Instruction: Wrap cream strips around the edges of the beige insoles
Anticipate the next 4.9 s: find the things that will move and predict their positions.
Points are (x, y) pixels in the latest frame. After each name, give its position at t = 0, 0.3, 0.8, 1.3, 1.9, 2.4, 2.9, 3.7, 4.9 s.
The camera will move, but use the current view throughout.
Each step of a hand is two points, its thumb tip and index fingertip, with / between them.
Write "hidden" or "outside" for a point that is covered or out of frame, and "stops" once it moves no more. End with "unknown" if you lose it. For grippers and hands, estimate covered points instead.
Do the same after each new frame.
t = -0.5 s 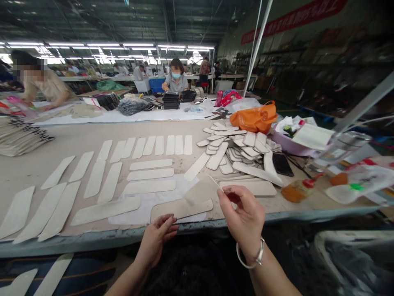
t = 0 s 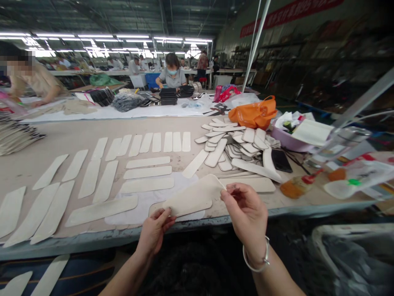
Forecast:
cream strip: (191, 197) (182, 202) (179, 205) (179, 204) (179, 205) (179, 205) (180, 205) (178, 204) (183, 195)
beige insole: (182, 208) (182, 208) (182, 208) (177, 207) (178, 207) (179, 206) (178, 206) (178, 204) (183, 194)
left hand: (171, 210)/(166, 210) (153, 212)/(149, 210) (154, 210)/(149, 205) (153, 212)/(148, 205) (146, 226)/(155, 218) (148, 224)/(154, 219) (150, 213)/(150, 207) (153, 212)/(155, 206) (156, 206)/(151, 197)
right hand: (224, 194)/(228, 190) (216, 194)/(219, 192) (212, 201)/(211, 201) (210, 202)/(209, 201) (210, 202)/(209, 201) (211, 203)/(208, 200) (210, 203)/(208, 201) (208, 199)/(207, 202) (208, 187)/(211, 186)

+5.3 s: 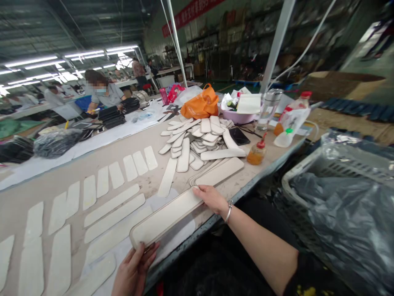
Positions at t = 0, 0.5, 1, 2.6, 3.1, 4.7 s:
cream strip: (166, 217) (168, 220) (171, 221) (177, 225) (171, 231) (176, 217)
beige insole: (167, 220) (169, 222) (172, 223) (178, 228) (172, 233) (177, 219)
left hand: (146, 244)/(148, 242) (153, 248)/(154, 235) (160, 245)/(160, 236) (160, 259)/(155, 234) (157, 264)/(151, 237) (179, 214)/(179, 218)
right hand: (192, 191)/(192, 194) (193, 197)/(194, 198) (194, 193)/(195, 197) (186, 219)/(186, 202) (151, 277)/(150, 239) (228, 168)/(225, 161)

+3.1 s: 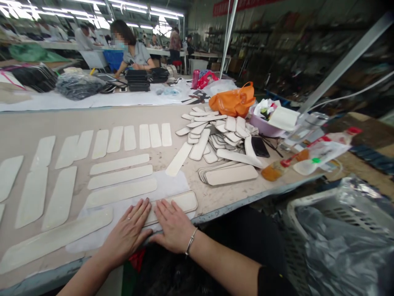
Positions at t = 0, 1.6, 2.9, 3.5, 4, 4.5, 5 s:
cream strip: (167, 208) (177, 198) (234, 128) stops
beige insole: (167, 210) (178, 200) (234, 129) stops
cream strip: (179, 159) (179, 159) (179, 159) (179, 160) (180, 159) (167, 198) (162, 211)
beige insole: (231, 174) (236, 174) (195, 193) (169, 209) (168, 211) (169, 216) (169, 216)
left hand: (151, 232)/(152, 207) (193, 196)/(188, 200) (181, 206)/(183, 202) (171, 180)/(170, 180) (174, 175)/(171, 177) (143, 217)/(140, 215) (129, 221)/(126, 228)
right hand: (148, 242)/(154, 208) (253, 173)/(250, 164) (216, 191)/(212, 181) (186, 213)/(187, 211) (188, 212)/(189, 212) (203, 184)/(201, 179) (201, 193)/(200, 192)

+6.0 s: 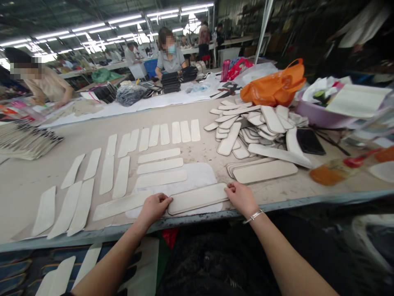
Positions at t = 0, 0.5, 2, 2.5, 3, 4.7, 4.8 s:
left hand: (172, 198)/(169, 204) (173, 197)/(169, 203) (171, 215)/(176, 210) (172, 215)/(176, 210) (169, 212)/(173, 207) (184, 216)/(183, 194) (184, 213)/(183, 196)
right hand: (227, 189)/(228, 189) (228, 189)/(228, 189) (228, 189)/(228, 190) (193, 215)/(193, 192) (214, 202)/(218, 183) (221, 204)/(222, 188) (225, 201)/(225, 185)

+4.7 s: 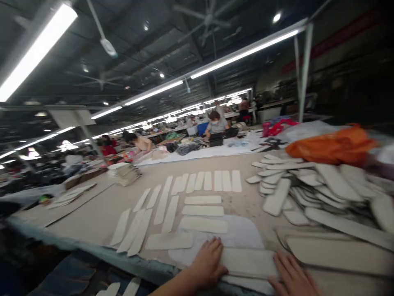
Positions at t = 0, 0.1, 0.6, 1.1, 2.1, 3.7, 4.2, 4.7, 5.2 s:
cream strip: (246, 261) (240, 255) (223, 215) (264, 179) stops
beige insole: (246, 264) (240, 258) (224, 217) (264, 180) stops
cream strip: (204, 224) (204, 224) (204, 224) (204, 224) (204, 224) (230, 220) (232, 253) (235, 254) (240, 256)
beige insole: (342, 253) (342, 253) (342, 253) (343, 250) (239, 251) (242, 262) stops
left hand: (224, 273)/(223, 245) (224, 269)/(222, 247) (240, 210)/(236, 209) (314, 240)/(304, 226) (212, 255)/(213, 252) (222, 216)/(220, 216) (216, 251)/(212, 252) (214, 251)/(211, 254) (206, 245)/(203, 247)
right hand: (270, 278)/(270, 255) (274, 272)/(273, 249) (352, 254)/(353, 238) (349, 257)/(346, 246) (264, 274)/(258, 265) (286, 252)/(281, 257) (283, 258)/(280, 254) (284, 263)/(279, 252) (283, 263)/(280, 255)

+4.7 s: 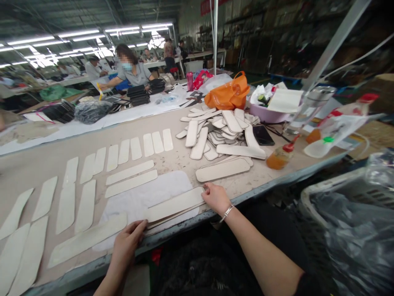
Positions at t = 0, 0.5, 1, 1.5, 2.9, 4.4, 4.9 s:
left hand: (149, 219)/(148, 222) (139, 219)/(138, 221) (149, 229)/(152, 222) (149, 229)/(153, 223) (147, 215)/(148, 209) (148, 216)/(149, 211) (191, 217)/(185, 197)
right hand: (206, 193)/(203, 187) (205, 194)/(204, 189) (204, 194)/(203, 189) (205, 193)/(203, 189) (206, 193)/(202, 191) (189, 209)/(193, 188) (191, 209)/(193, 190)

